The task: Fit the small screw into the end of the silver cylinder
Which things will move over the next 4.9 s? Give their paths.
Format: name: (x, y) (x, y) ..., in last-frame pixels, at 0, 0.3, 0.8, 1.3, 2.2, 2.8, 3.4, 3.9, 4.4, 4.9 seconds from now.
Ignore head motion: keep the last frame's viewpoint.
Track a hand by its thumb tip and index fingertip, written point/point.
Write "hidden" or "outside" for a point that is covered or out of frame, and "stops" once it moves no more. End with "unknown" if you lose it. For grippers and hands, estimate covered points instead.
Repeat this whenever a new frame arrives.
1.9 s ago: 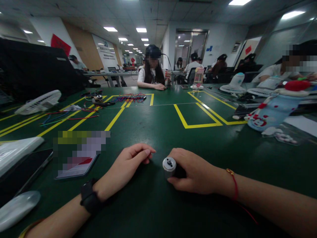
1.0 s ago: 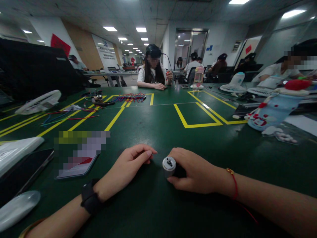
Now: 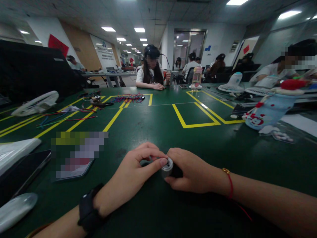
small metal screw: (167, 160) (156, 159) (158, 173) (157, 175) (157, 175) (160, 156) (166, 161) stops
left hand: (165, 159)/(169, 162) (155, 157)/(159, 159) (158, 174)/(161, 175) (145, 145)/(147, 147) (155, 170)/(157, 169) (158, 157)/(163, 155) (161, 163)/(171, 160) (148, 147)/(152, 150) (150, 149)/(153, 153) (150, 150)/(154, 154)

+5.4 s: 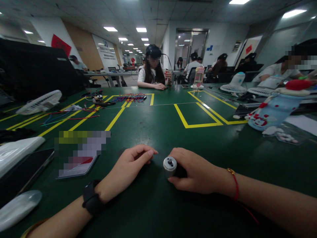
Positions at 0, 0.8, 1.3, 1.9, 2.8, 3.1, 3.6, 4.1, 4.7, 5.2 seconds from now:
small metal screw: (169, 161) (170, 161) (160, 166) (160, 173) (160, 173) (160, 173) (160, 173) (162, 159) (170, 162) (168, 161)
left hand: (154, 151)/(158, 155) (168, 160)/(175, 160) (159, 165)/(163, 166) (157, 159)/(162, 160) (146, 143)/(149, 142) (147, 144)/(151, 144) (155, 177)/(161, 170) (160, 161)/(164, 159) (165, 163)/(175, 160) (157, 152)/(161, 154)

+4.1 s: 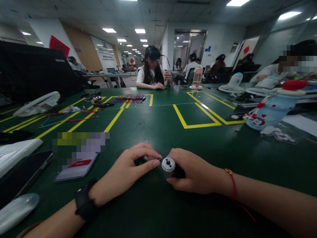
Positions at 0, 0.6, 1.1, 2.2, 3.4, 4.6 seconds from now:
small metal screw: (160, 160) (168, 162) (167, 161) (167, 161) (157, 161) (157, 174)
left hand: (158, 161)/(162, 160) (163, 164)/(174, 160) (155, 153)/(159, 155) (149, 148)/(154, 149) (156, 160)/(160, 162) (143, 143)/(146, 145)

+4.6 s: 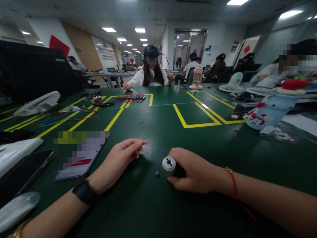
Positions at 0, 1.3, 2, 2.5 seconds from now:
small metal screw: (157, 173) (162, 159) (167, 161) (168, 161)
left hand: (143, 142)/(146, 144) (159, 161)/(164, 160) (162, 162)/(172, 161) (148, 146)/(151, 152)

